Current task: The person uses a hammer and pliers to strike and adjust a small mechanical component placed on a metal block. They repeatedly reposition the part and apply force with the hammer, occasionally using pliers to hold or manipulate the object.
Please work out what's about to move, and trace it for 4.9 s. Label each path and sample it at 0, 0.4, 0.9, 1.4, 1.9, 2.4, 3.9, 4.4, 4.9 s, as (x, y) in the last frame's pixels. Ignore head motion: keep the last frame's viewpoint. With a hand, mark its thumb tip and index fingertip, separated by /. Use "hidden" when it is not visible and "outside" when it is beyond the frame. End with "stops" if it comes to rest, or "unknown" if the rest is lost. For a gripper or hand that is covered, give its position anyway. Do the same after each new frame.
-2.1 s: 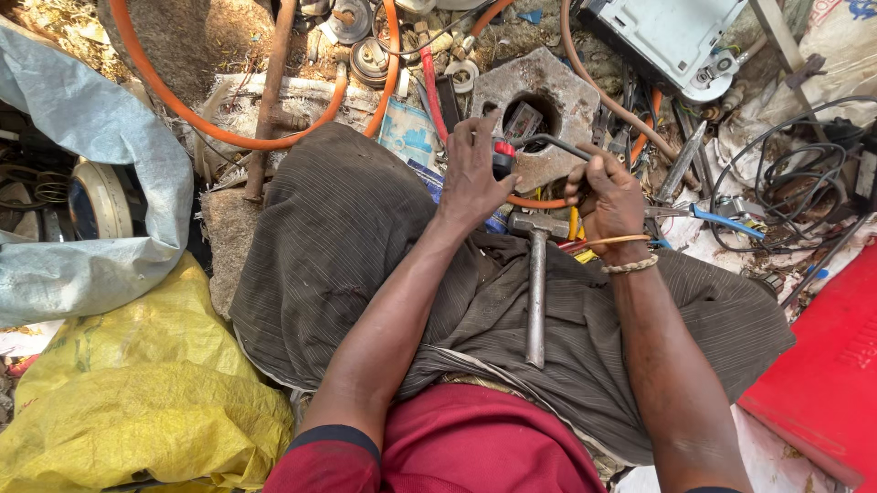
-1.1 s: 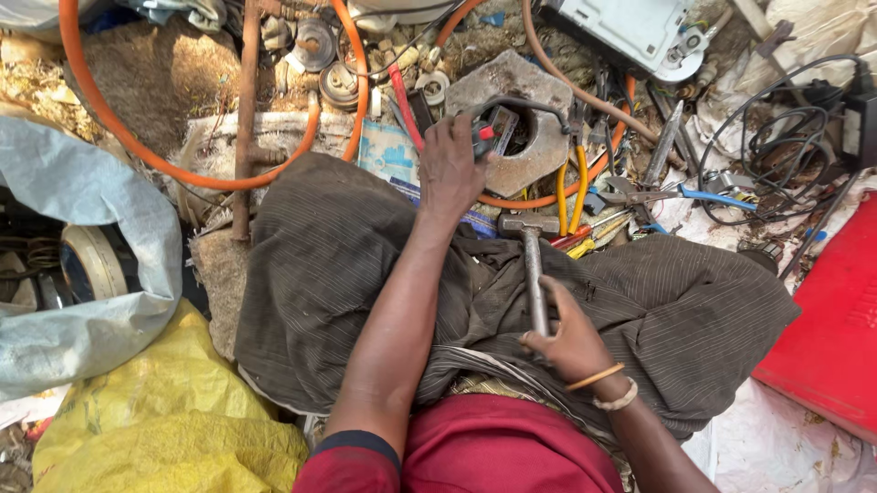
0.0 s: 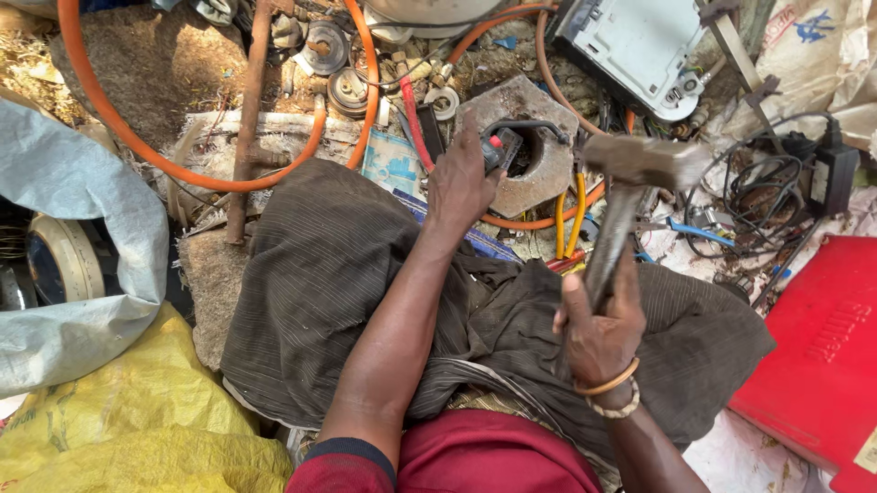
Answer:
steel hammer: (617, 219) (527, 153) (580, 228) (578, 225) (535, 245) (536, 242) (543, 261) stops
black and red switch assembly: (499, 148) (492, 147) (495, 156) (483, 159) (482, 158) (511, 229) (559, 282) (542, 280) (525, 263)
black cable sleeve: (534, 125) (553, 141) (533, 127) (527, 126) (525, 127) (559, 156) (577, 197) (575, 192) (574, 207)
left hand: (500, 171)/(464, 107) (509, 168)/(465, 111) (498, 180)/(482, 139) (496, 175)/(460, 117) (484, 149)/(466, 123) (502, 197)/(498, 188) (545, 240)/(556, 226) (540, 230)/(541, 203) (530, 251)/(525, 206)
right hand: (573, 280)/(625, 234) (515, 212)/(545, 166) (554, 265)/(586, 231) (555, 261)/(584, 228) (525, 274)/(538, 247) (535, 249)/(561, 211) (594, 267)/(539, 250) (542, 276)/(533, 252) (540, 266)/(521, 223)

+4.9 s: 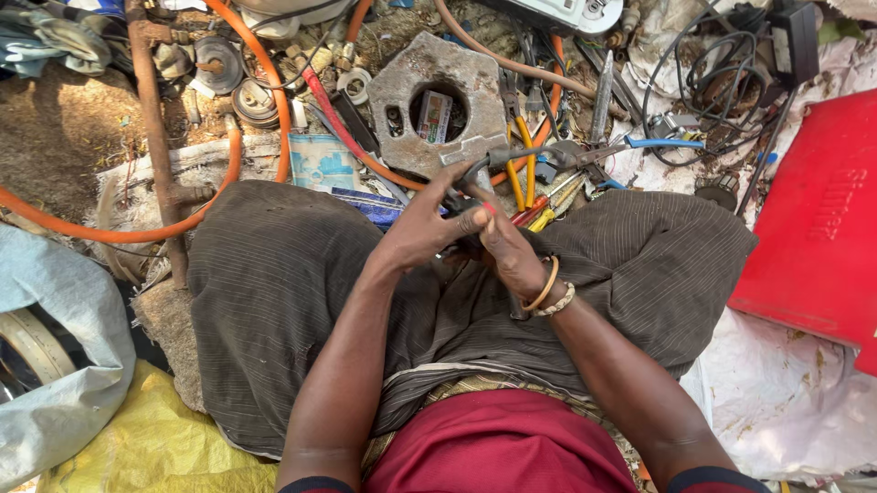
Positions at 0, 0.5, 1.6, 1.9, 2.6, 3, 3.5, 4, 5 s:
black and red switch assembly: (474, 227) (444, 171) (383, 190) stops
blue-handled snips: (610, 151) (610, 151) (610, 151) (610, 151) (662, 146) (641, 156) (524, 192) (531, 184) (478, 210)
thin white wire: hidden hidden (408, 140) (416, 117) (432, 141) (441, 133) (468, 158) (429, 163) (382, 150)
black cable sleeve: (514, 155) (435, 103) (548, 111) (550, 115) hidden hidden hidden hidden hidden
left hand: (480, 213)/(469, 167) (421, 140)/(416, 125) (429, 142)/(439, 142) (440, 142)/(443, 144) (473, 160)/(459, 122) (460, 164)/(436, 93) (495, 185)/(494, 156) (468, 155)/(461, 155) (417, 133)/(413, 116)
right hand: (490, 227)/(468, 186) (544, 170)/(545, 160) (546, 146)/(549, 141) (548, 163)/(556, 163) (635, 151)/(643, 148) (615, 182)/(592, 127) (507, 196)/(500, 151) (530, 190)/(510, 150) (487, 240)/(458, 214)

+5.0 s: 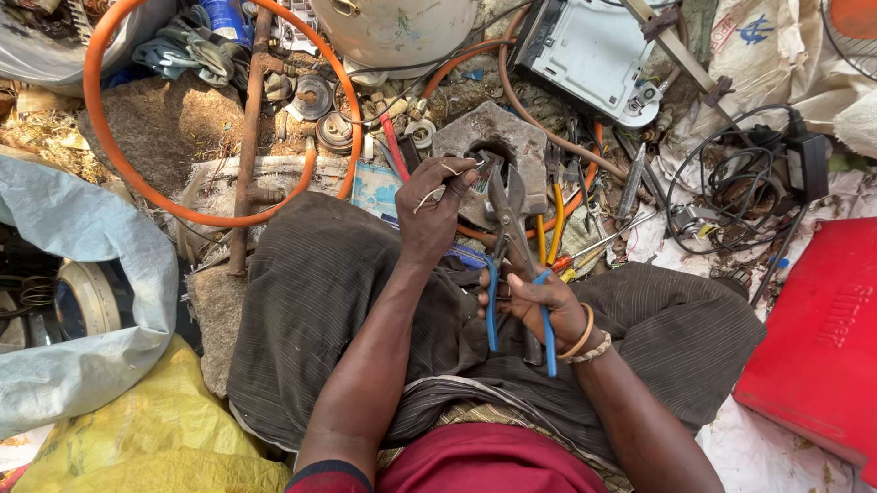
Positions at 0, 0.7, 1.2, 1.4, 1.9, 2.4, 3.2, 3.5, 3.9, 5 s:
blue-handled snips: (513, 253) (510, 249) (509, 250) (511, 249) (516, 257) (493, 262) (545, 241) (594, 226) (708, 203) (660, 211)
thin white wire: (441, 186) (455, 182) (462, 177) (464, 182) (450, 179) (475, 188) hidden hidden hidden hidden
left hand: (474, 177)/(473, 163) (482, 187)/(487, 178) (483, 189)/(488, 187) (485, 191)/(492, 187) (458, 170)/(462, 162) (480, 189)/(488, 180) (393, 366)/(394, 347) outside outside (440, 241)/(418, 200)
right hand: (517, 280)/(493, 255) (512, 273)/(483, 249) (521, 273)/(481, 250) (519, 266)/(483, 246) (525, 279)/(487, 251) (502, 276)/(468, 259) (552, 256)/(526, 249) (593, 243)/(569, 207) (687, 201)/(697, 153) (626, 215)/(632, 202)

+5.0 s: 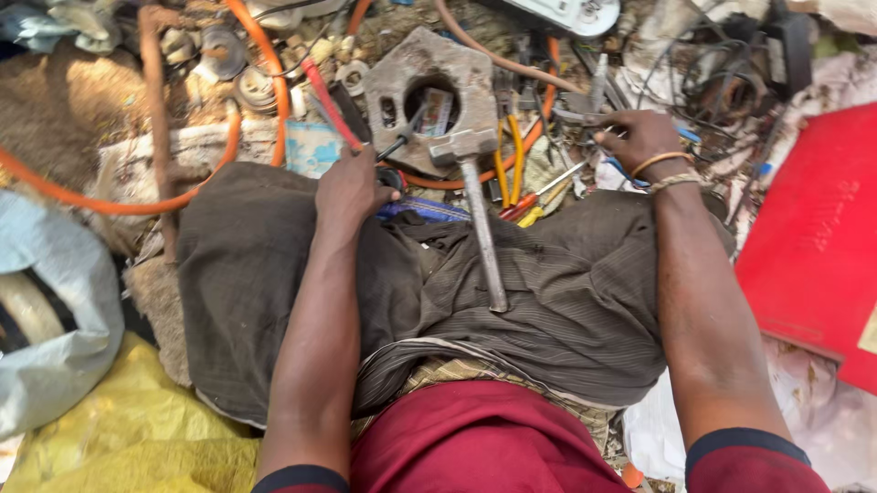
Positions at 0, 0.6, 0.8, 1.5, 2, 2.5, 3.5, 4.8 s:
steel hammer: (476, 205) (476, 205) (476, 205) (493, 209) (497, 229) stops
black and red switch assembly: (385, 175) (390, 180) (390, 179) (381, 178) (381, 178) (381, 178) (396, 175) (418, 177)
small steel wrench: hidden hidden hidden hidden (582, 107) (610, 119) (637, 71) (419, 155)
left hand: (398, 195)/(367, 155) (394, 183)/(367, 148) (390, 183)/(365, 143) (501, 217)/(492, 202) (472, 194)/(480, 185) (484, 185)/(460, 156) (393, 163)/(384, 147) (411, 170)/(397, 159)
right hand: (594, 140)/(600, 124) (555, 163)/(571, 157) (557, 164)/(569, 161) (575, 143)/(565, 119) (585, 128)/(582, 122) (637, 110)/(634, 93) (644, 95)/(641, 72) (429, 150)/(428, 150)

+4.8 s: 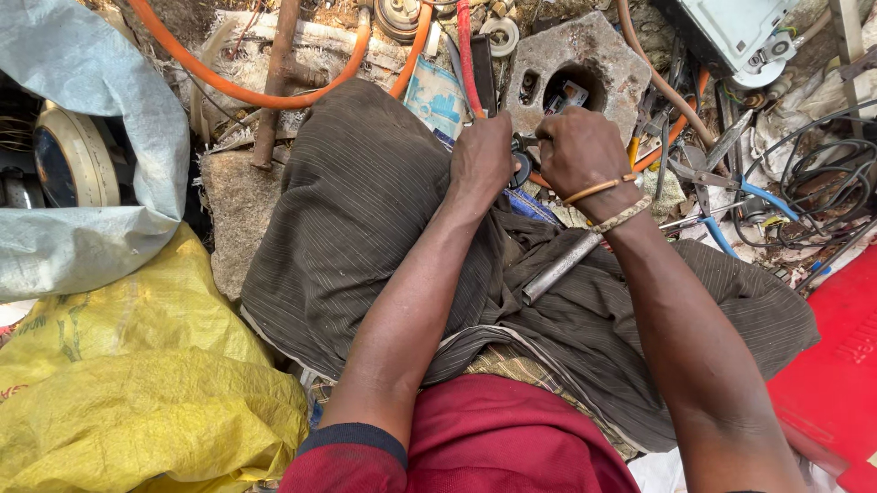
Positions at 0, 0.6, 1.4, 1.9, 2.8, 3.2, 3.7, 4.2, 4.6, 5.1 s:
steel hammer: (575, 256) (575, 256) (575, 256) (575, 256) (575, 256) (575, 256) (608, 245) (607, 176) (655, 164) (702, 122)
black and red switch assembly: (514, 162) (532, 148) (525, 108) (527, 101) (533, 103) (545, 106) (551, 100) (545, 94) (545, 94) (535, 85)
small steel wrench: (534, 142) (559, 136) (549, 48) (566, 58) (550, 83) (565, 97) (561, 96) (558, 97) (555, 98) (539, 81)
left hand: (509, 152)/(501, 136) (542, 159)/(526, 128) (538, 137)/(518, 48) (538, 136)/(504, 52) (543, 131)/(509, 50) (548, 122)/(553, 75) (562, 118)/(552, 76) (545, 109)/(552, 86) (545, 108)/(545, 73) (543, 104)/(537, 46)
right hand: (549, 141)/(545, 140) (575, 138)/(569, 135) (555, 27)/(564, 17) (583, 35)/(586, 35) (566, 87)/(573, 84) (591, 112)/(620, 91) (605, 206)/(604, 214) (593, 164)/(606, 141) (611, 170)/(621, 159) (637, 153)/(659, 128)

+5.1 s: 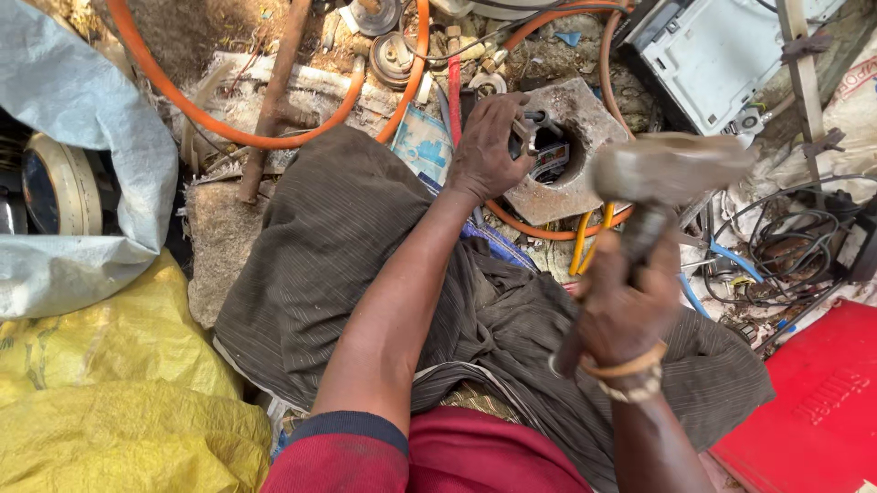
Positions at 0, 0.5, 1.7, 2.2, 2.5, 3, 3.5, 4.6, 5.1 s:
steel hammer: (647, 222) (584, 193) (644, 204) (550, 220) (650, 233) (561, 218) (581, 271) (526, 316) (526, 316)
small steel wrench: (523, 134) (535, 126) (536, 133) (533, 133) (533, 137) (531, 139) (524, 141) (568, 155) (549, 140)
left hand: (527, 155)/(523, 102) (534, 150)/(527, 97) (541, 142)/(531, 97) (550, 151)/(528, 102) (531, 138)/(530, 99) (526, 141)/(531, 99) (533, 144)/(519, 71) (531, 161)/(513, 86) (539, 163)/(513, 85)
right hand: (600, 227)/(623, 204) (565, 195)/(575, 172) (593, 217)/(625, 182) (540, 220)/(556, 207) (606, 257)/(637, 229) (533, 218)/(558, 193) (561, 263)/(563, 259) (575, 179)/(566, 186) (559, 156)/(566, 143)

